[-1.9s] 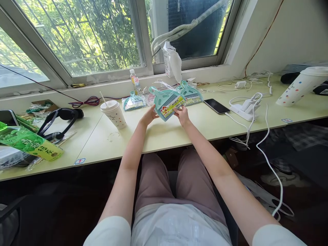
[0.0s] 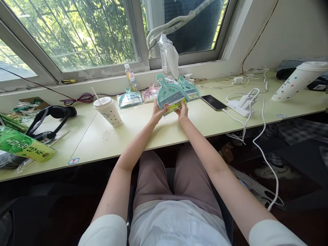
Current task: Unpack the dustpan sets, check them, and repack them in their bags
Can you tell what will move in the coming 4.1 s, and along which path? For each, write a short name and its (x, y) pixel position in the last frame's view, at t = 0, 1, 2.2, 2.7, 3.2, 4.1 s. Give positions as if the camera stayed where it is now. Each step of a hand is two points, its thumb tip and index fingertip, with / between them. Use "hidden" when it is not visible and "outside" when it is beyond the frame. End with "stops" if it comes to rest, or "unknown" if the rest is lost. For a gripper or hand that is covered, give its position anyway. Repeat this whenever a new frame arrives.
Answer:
left hand: (170, 106)/(160, 94) (164, 108)/(159, 97) (165, 105)/(166, 103) (165, 104)/(164, 104) (163, 107)/(162, 103) (165, 109)/(163, 104)
right hand: (180, 101)/(179, 101) (176, 103)/(176, 101) (177, 103)/(178, 99) (175, 102)/(177, 101) (173, 104)/(174, 103) (170, 105)/(173, 104)

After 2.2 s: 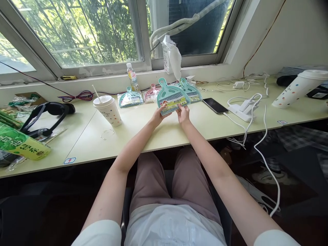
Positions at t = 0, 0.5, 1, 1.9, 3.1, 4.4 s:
teal dustpan set in clear bag: (171, 98) (170, 99) (168, 100) (169, 100) (161, 104) (166, 102)
left hand: (167, 106)/(168, 105) (167, 106)/(165, 105) (165, 108)/(164, 105) (166, 110)/(165, 105) (153, 106)/(155, 107) (162, 107)/(151, 101)
right hand: (178, 104)/(180, 101) (177, 104)/(179, 103) (174, 106)/(176, 105) (172, 106)/(175, 105) (173, 103)/(172, 104) (176, 103)/(177, 98)

